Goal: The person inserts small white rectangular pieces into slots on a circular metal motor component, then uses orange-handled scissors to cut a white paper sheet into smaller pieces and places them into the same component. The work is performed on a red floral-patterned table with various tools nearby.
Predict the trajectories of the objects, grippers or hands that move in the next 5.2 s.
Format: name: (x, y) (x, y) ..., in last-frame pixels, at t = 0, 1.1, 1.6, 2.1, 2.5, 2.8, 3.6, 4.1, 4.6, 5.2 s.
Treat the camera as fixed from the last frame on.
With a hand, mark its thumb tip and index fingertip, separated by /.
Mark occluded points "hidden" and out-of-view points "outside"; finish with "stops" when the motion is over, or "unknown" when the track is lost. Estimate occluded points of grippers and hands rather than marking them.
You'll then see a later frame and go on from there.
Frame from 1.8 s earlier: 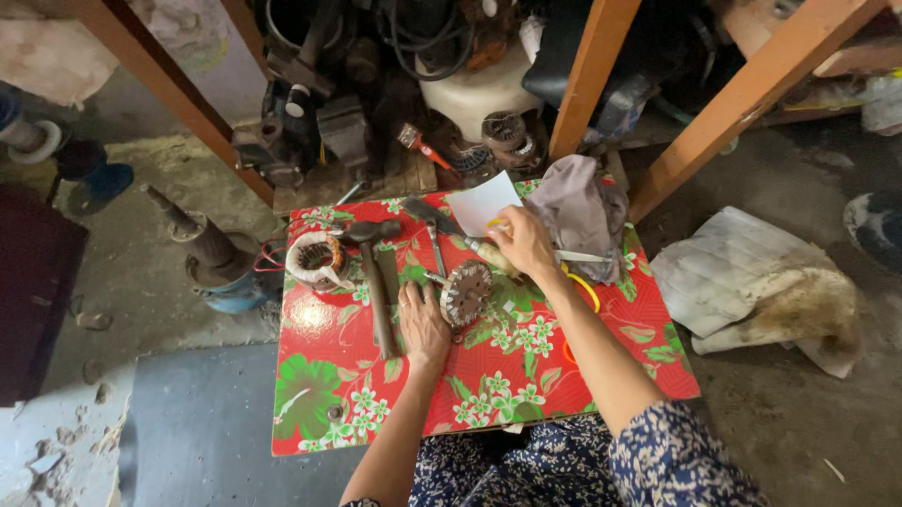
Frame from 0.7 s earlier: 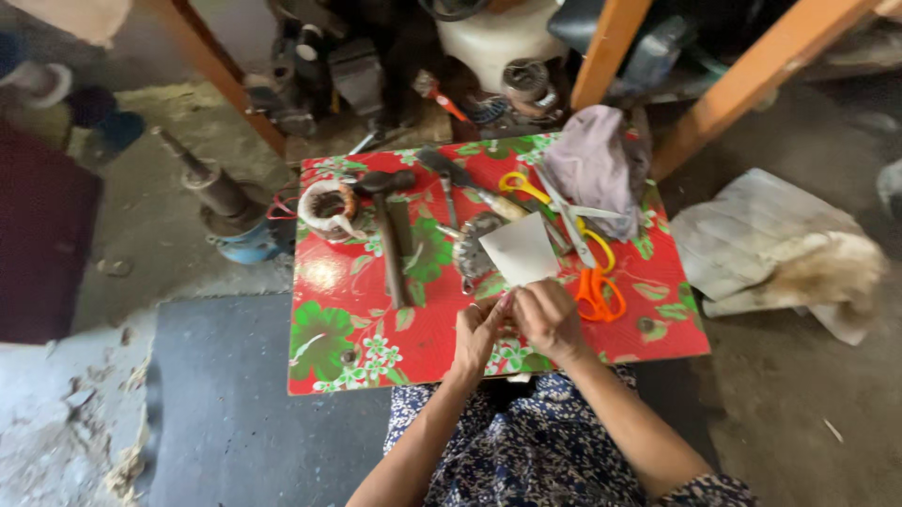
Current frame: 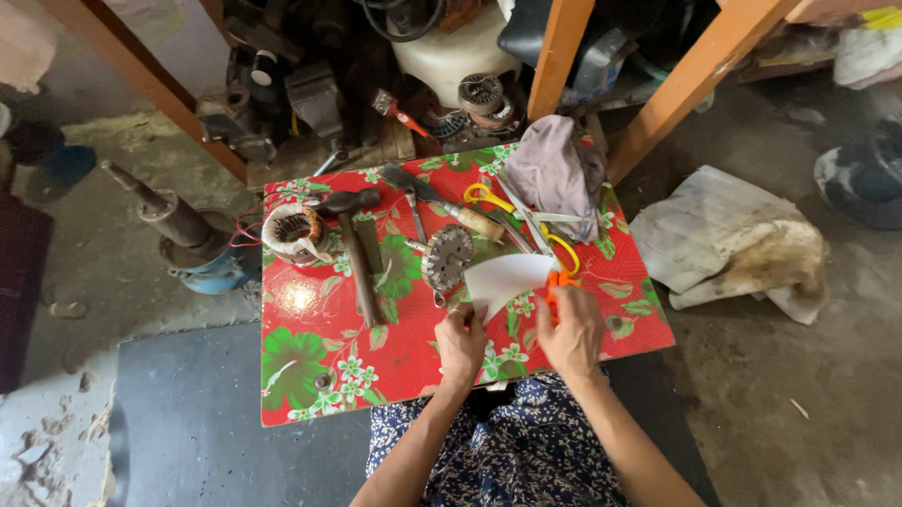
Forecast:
white paper sheet: (507, 279) (504, 208) (520, 214) (520, 214) (519, 216) (520, 219) (518, 219) (519, 216) (530, 230) (527, 235)
orange-handled scissors: (555, 279) (545, 356) (524, 323) stops
left hand: (480, 309)/(478, 310) (477, 251)/(480, 253) (485, 255)/(486, 255) (485, 258)/(488, 258) (483, 258)/(486, 259) (483, 257)/(486, 260) (481, 255)/(486, 259) (477, 235)/(482, 248) (486, 247)/(492, 258) (479, 237)/(482, 250)
right hand: (541, 303)/(552, 291) (552, 380)/(547, 356) (529, 347)/(524, 330) (528, 344)/(523, 329) (528, 345)/(523, 332) (527, 345)/(524, 334) (524, 353)/(523, 335) (521, 353)/(521, 336) (518, 347)/(517, 329) (522, 354)/(521, 336)

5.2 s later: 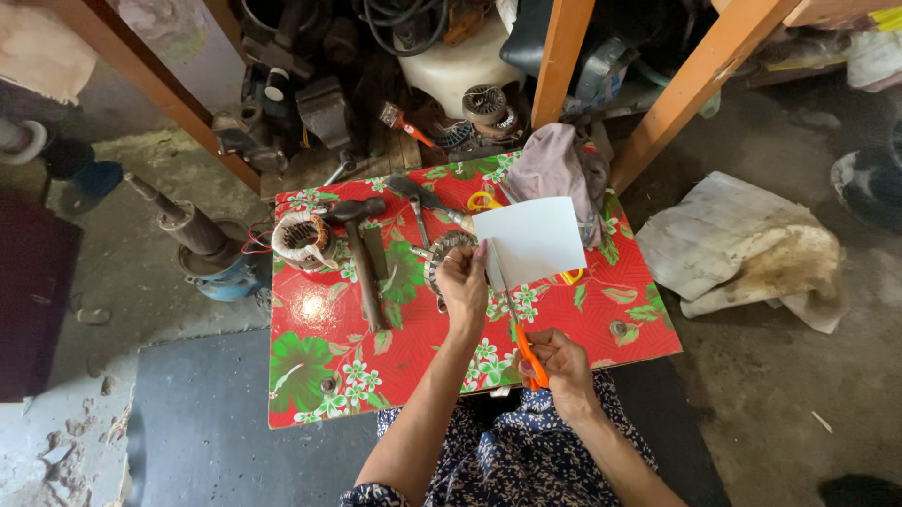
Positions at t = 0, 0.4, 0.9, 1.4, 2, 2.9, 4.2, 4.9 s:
white paper sheet: (530, 242) (537, 247) (534, 249) (541, 258) (543, 264) (545, 276) (526, 285) (526, 285)
narrow white paper strip: hidden hidden hidden hidden hidden hidden (492, 272) (484, 253)
left hand: (482, 244)/(486, 257) (486, 251)/(489, 263) (484, 243)/(488, 256) (488, 249)/(488, 261) (489, 245)/(490, 260) (499, 260)/(496, 271) (489, 280)/(483, 274) (475, 267)/(461, 245)
right hand: (526, 361)/(525, 343) (518, 352)/(517, 334) (526, 355)/(524, 337) (521, 352)/(521, 335) (522, 357)/(522, 340) (519, 350)/(520, 336) (522, 339)/(524, 323) (553, 359)/(539, 337)

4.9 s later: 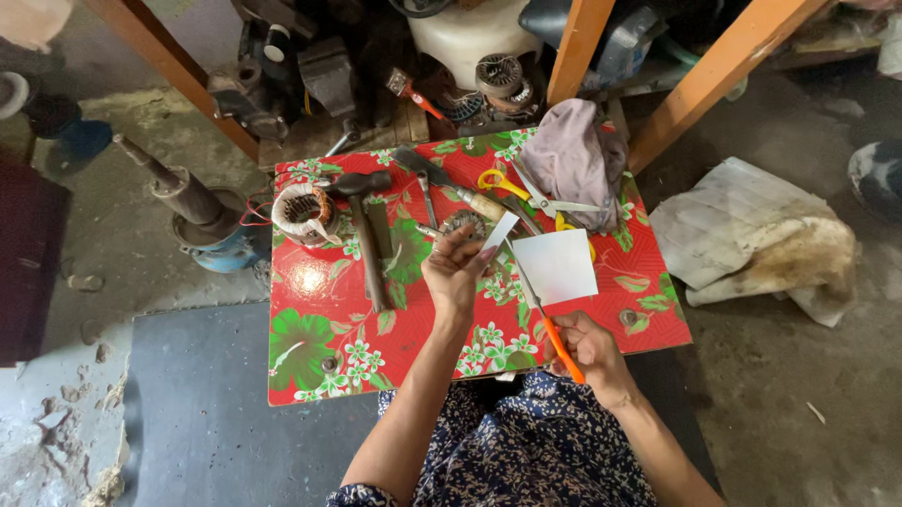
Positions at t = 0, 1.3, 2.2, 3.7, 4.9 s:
orange-handled scissors: (547, 321) (550, 248) (559, 250) (536, 317) (535, 316)
narrow white paper strip: (498, 235) (533, 260) (534, 266) (531, 245) (534, 244)
left hand: (488, 250)/(474, 226) (509, 289)/(492, 249) (499, 290)/(502, 297) (490, 259)/(494, 261) (492, 258)/(495, 262)
right hand: (564, 349)/(550, 325) (526, 278)/(549, 245) (532, 277)/(556, 248) (545, 348)/(538, 326) (545, 346)/(536, 323)

